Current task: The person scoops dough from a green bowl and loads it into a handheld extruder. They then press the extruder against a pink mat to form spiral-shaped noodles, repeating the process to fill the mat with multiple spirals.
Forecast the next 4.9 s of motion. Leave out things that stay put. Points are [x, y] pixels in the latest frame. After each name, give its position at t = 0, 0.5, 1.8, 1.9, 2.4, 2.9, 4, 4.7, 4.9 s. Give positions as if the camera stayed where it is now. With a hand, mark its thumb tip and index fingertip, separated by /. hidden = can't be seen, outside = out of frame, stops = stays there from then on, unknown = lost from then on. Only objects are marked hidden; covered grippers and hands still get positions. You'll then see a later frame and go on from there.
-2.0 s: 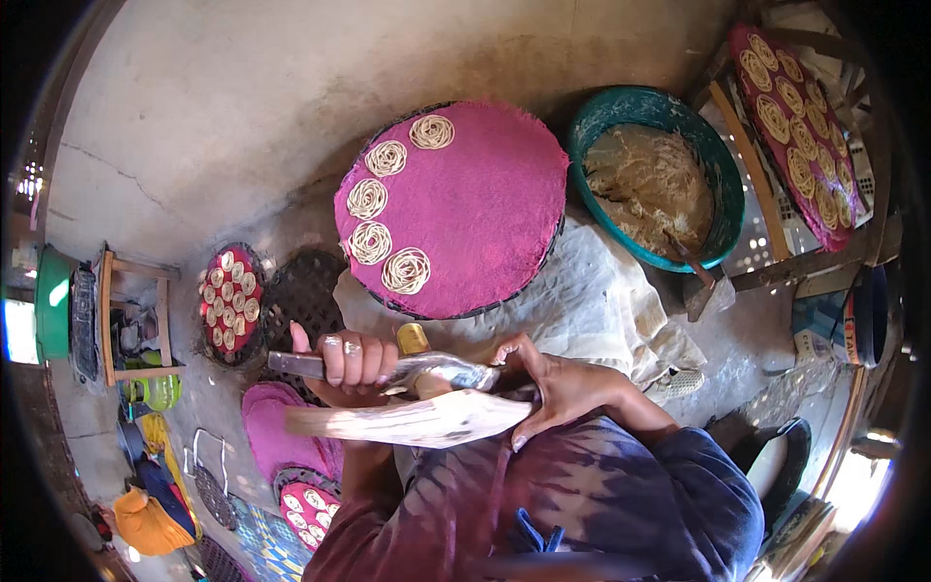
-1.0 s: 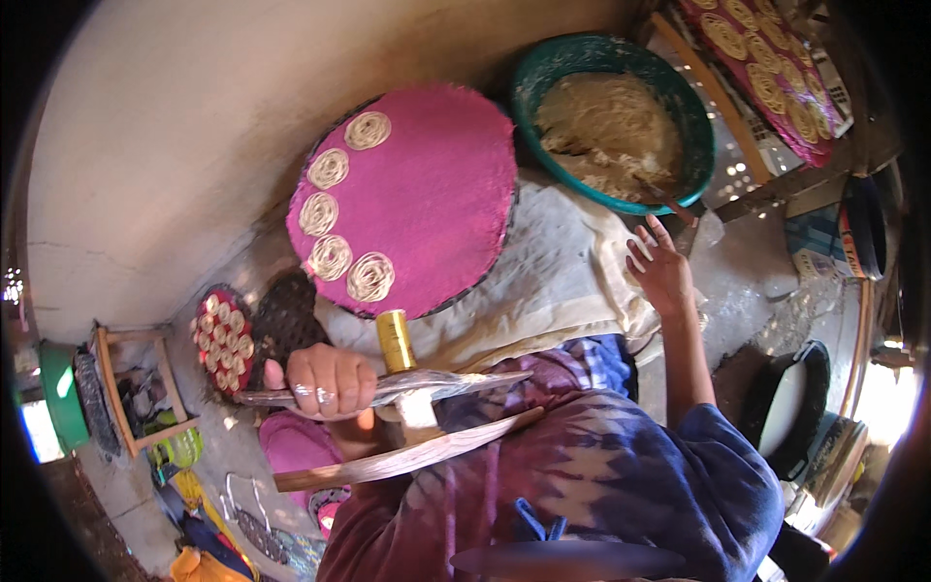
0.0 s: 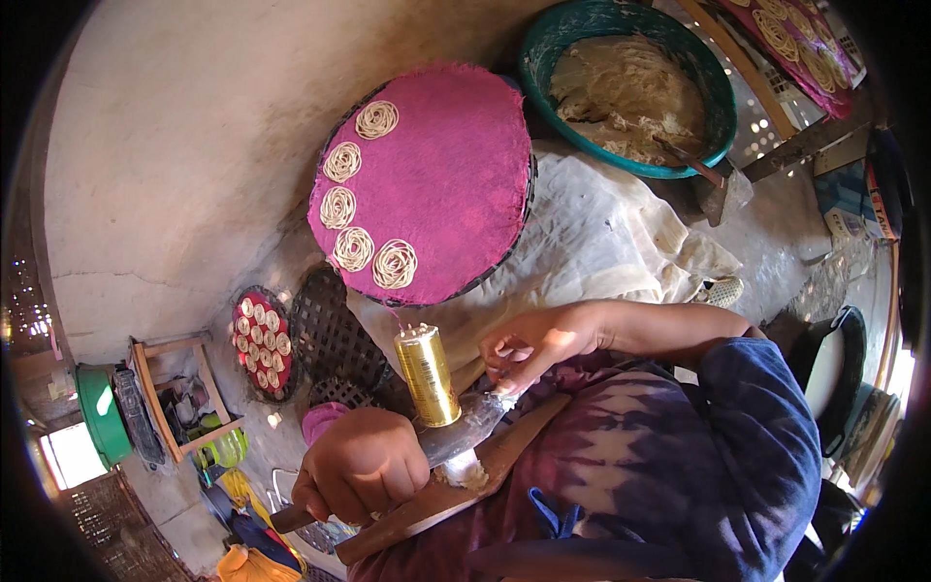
extruder body with brass barrel and dark handles: [444, 429] [442, 418] [344, 404] [342, 398] [381, 342] [398, 218] [447, 215] [423, 227] [391, 225]
pale wooden extruder plunger: [465, 487] [466, 477] [392, 459] [395, 451] [402, 310] [422, 129] [441, 173] [401, 176] [407, 174]
left hand: [312, 516]/[337, 479] [302, 489]/[333, 461] [223, 436]/[280, 470] [218, 433]/[280, 465] [238, 287]/[266, 280] [197, 154]/[239, 85] [283, 182]/[296, 178] [242, 221]/[246, 227] [223, 211]/[236, 208]
right hand: [510, 397]/[512, 374] [515, 391]/[503, 379] [766, 308]/[769, 273] [770, 297]/[775, 246] [555, 388]/[506, 294] [524, 100]/[513, 212] [523, 143]/[565, 207] [469, 159]/[461, 197] [462, 115]/[462, 189]

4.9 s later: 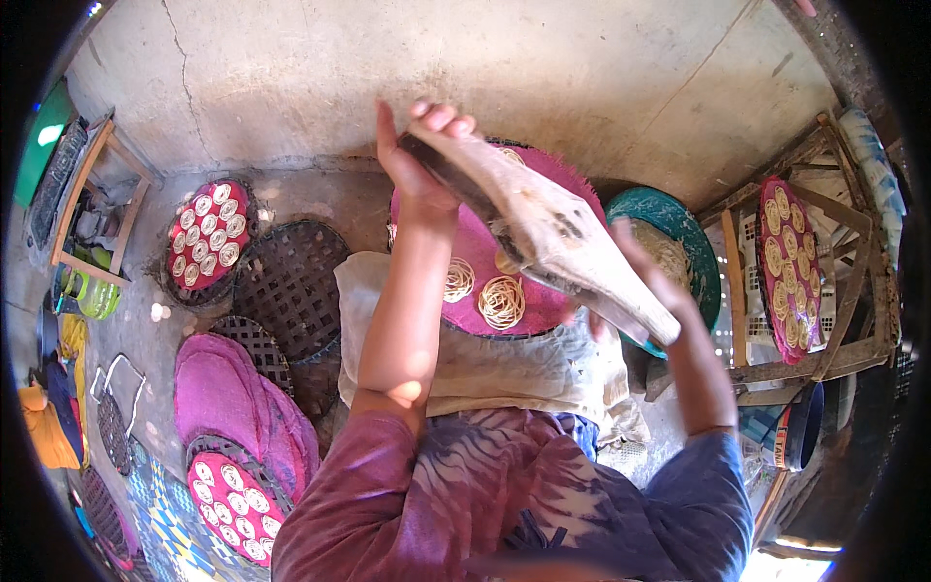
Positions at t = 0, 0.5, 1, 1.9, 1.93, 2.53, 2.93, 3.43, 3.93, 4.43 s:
extruder body with brass barrel and dark handles: [514, 253] [579, 256] [589, 270] [549, 239] [546, 234] [534, 230] [533, 231] [543, 237] [498, 214] [471, 197]
pale wooden extruder plunger: [560, 233] [603, 230] [612, 246] [586, 218] [582, 215] [552, 199] [554, 203] [556, 205] [521, 182] [483, 168]
left hand: [383, 105]/[414, 119] [469, 122]/[505, 130] [482, 131]/[515, 143] [424, 90]/[445, 114] [415, 80]/[439, 108] [408, 118]/[441, 123] [405, 119]/[438, 126] [421, 128]/[430, 142] [358, 89]/[380, 110] [341, 110]/[370, 116]
right hand: [616, 230]/[560, 268] [649, 247]/[634, 308] [659, 269]/[647, 325] [613, 231]/[573, 250] [626, 214]/[577, 244] [593, 199]/[601, 267] [592, 208]/[610, 274] [593, 202]/[544, 236] [574, 187]/[539, 218] [533, 163]/[542, 202]

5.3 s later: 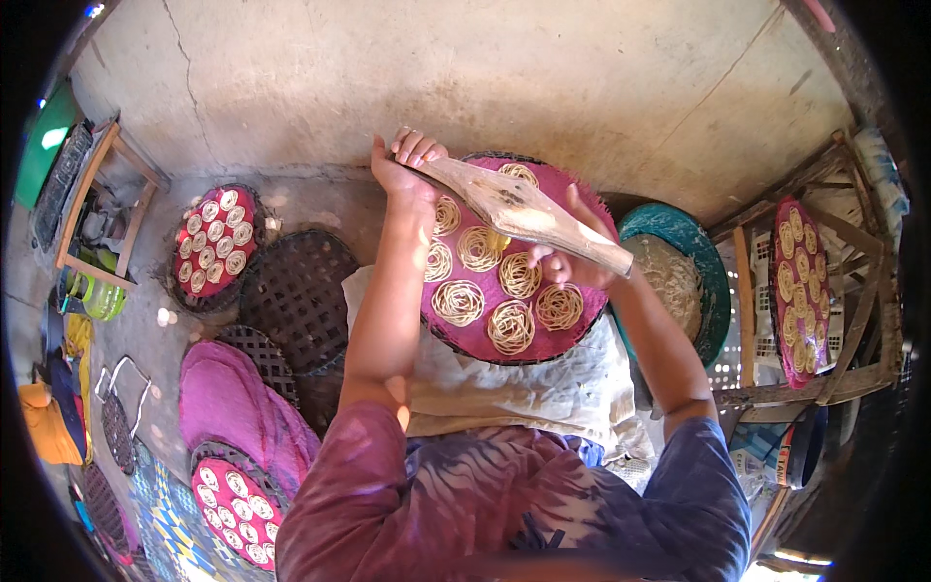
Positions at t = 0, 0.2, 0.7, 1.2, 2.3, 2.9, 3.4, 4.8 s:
extruder body with brass barrel and dark handles: [500, 236] [501, 226] [439, 222] [562, 434] [482, 114] [532, 197] [495, 178] [585, 258]
pale wooden extruder plunger: [512, 204] [507, 190] [480, 201] [532, 411] [557, 199] hidden hidden [388, 288]
metal spoon: [677, 368] [677, 368] [677, 368] [677, 368] [677, 368] [666, 349] [664, 342] [724, 320]
left hand: [377, 131]/[389, 151] [363, 141]/[375, 159] [254, 80]/[288, 118] [570, 408]/[591, 374] [514, 130]/[513, 119] [538, 178]/[553, 142] [504, 166]/[516, 132] [589, 243]/[592, 223]
right hand: [578, 183]/[519, 222] [538, 201]/[500, 236] [561, 184]/[512, 210] [578, 316]/[543, 316] [645, 263]/[615, 246] [655, 362]/[662, 360] [658, 351]/[662, 342] [713, 327]/[705, 299]

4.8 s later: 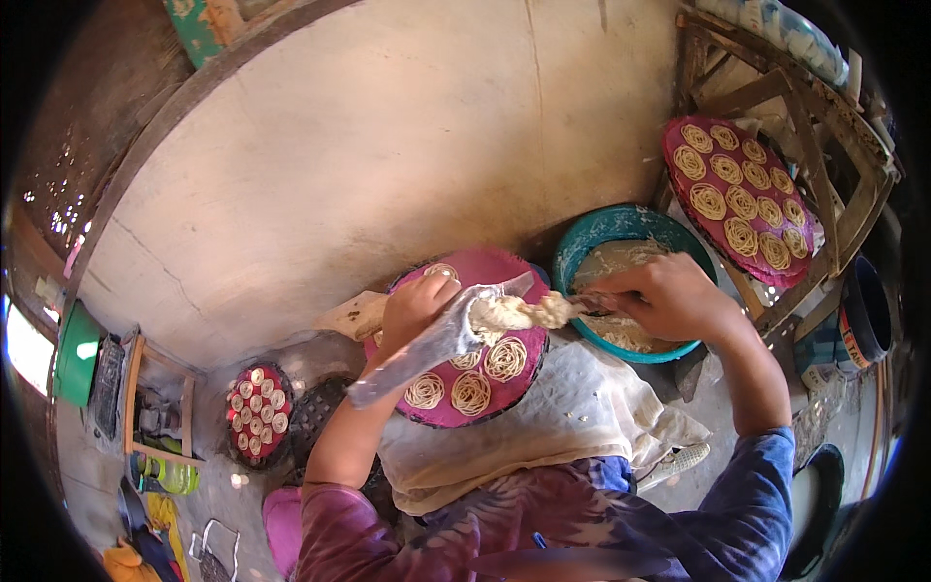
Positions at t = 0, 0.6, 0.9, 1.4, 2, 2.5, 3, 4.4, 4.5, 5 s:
extruder body with brass barrel and dark handles: [468, 320] [357, 304] [402, 328] [354, 289] [299, 296] [370, 326] [481, 410] [427, 273] [434, 276] [449, 285]
pale wooden extruder plunger: [359, 316] [359, 316] [359, 316] [359, 316] [359, 316] [543, 374] [479, 359] [437, 232] [444, 232] [456, 248]
metal spoon: [579, 306] [487, 315] [477, 349] [457, 340] [655, 312] [659, 343] stops
left hand: [466, 307]/[458, 293] [380, 306]/[370, 298] [402, 325]/[395, 317] [382, 288]/[372, 271] [326, 292]/[301, 274] [399, 322]/[396, 308] [514, 425]/[524, 385] [325, 226]/[339, 215] [331, 228]/[345, 216] [354, 229]/[367, 225]
right hand: [611, 309]/[591, 290] [562, 336]/[527, 301] [538, 357]/[503, 331] [498, 368]/[475, 322] [644, 322]/[660, 295] [556, 337]/[510, 372] [517, 417]/[493, 323] [456, 239]/[478, 267] [460, 233]/[481, 263] [477, 252]/[507, 286]

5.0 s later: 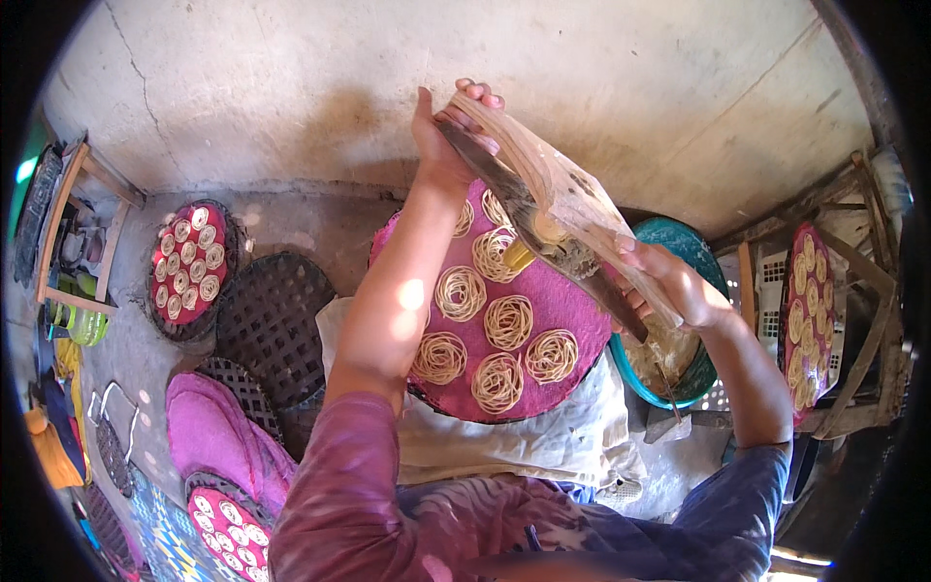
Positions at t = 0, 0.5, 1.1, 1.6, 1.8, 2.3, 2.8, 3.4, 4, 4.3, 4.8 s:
extruder body with brass barrel and dark handles: [541, 239] [456, 169] [373, 464] [378, 464] [383, 468] [546, 297] [574, 250] [577, 264] [583, 270] [574, 255] [622, 295]
pale wooden extruder plunger: [575, 196] [553, 191] [335, 454] [369, 449] [375, 454] [637, 254] [598, 215] [610, 225] [595, 224] [586, 205] [655, 271]
left hand: [427, 84]/[456, 90] [312, 13]/[336, 26] [234, 462]/[365, 510] [282, 450]/[387, 503] [297, 484]/[392, 525] [349, 18]/[466, 14] [447, 104]/[489, 110] [443, 88]/[497, 97] [453, 121]/[475, 127] [423, 92]/[443, 100] [511, 133]/[561, 144]
right hand: [621, 234]/[604, 277] [611, 199]/[577, 199] [510, 232]/[502, 228] [525, 228]/[508, 224] [515, 231]/[491, 226] [687, 374]/[599, 345] [650, 261]/[628, 302] [666, 284]/[643, 330] [645, 246]/[588, 254] [595, 250]/[568, 255] [697, 282]/[661, 319]

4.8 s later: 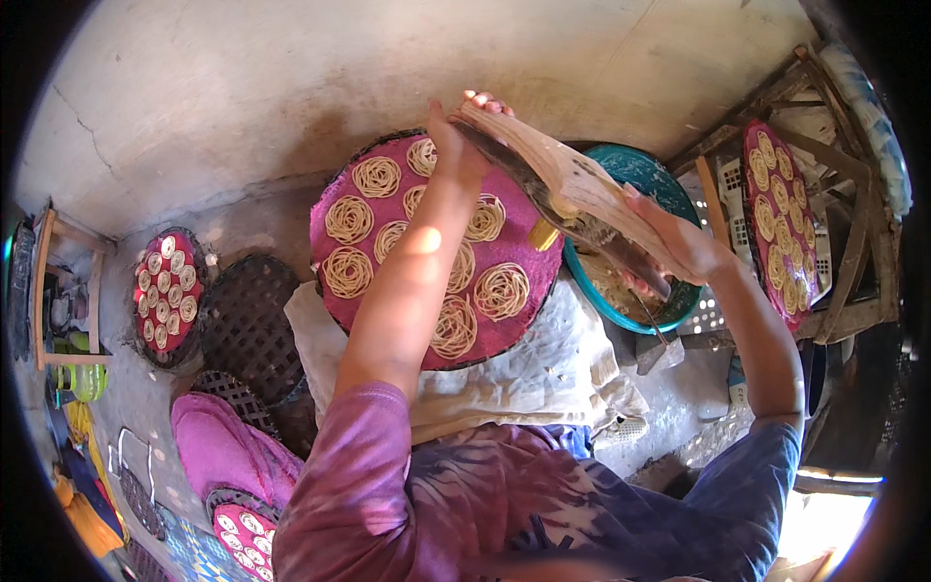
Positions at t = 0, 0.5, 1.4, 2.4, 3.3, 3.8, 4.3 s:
extruder body with brass barrel and dark handles: [560, 217] [564, 198] [559, 213] [554, 157] [550, 169] [503, 146] [498, 133]
pale wooden extruder plunger: [582, 182] [586, 163] [565, 168] [571, 126] [545, 130] [521, 117] [507, 101]
left hand: [423, 90]/[467, 86] [416, 62]/[459, 63] [407, 93]/[420, 103] [405, 49]/[445, 51] [390, 69]/[406, 81] [355, 48]/[398, 53] [352, 52]/[382, 53]
right hand: [634, 186]/[607, 234] [647, 185]/[621, 237] [585, 208]/[546, 230] [619, 139]/[626, 204] [558, 183]/[540, 188] [570, 116]/[566, 175] [545, 94]/[574, 157]

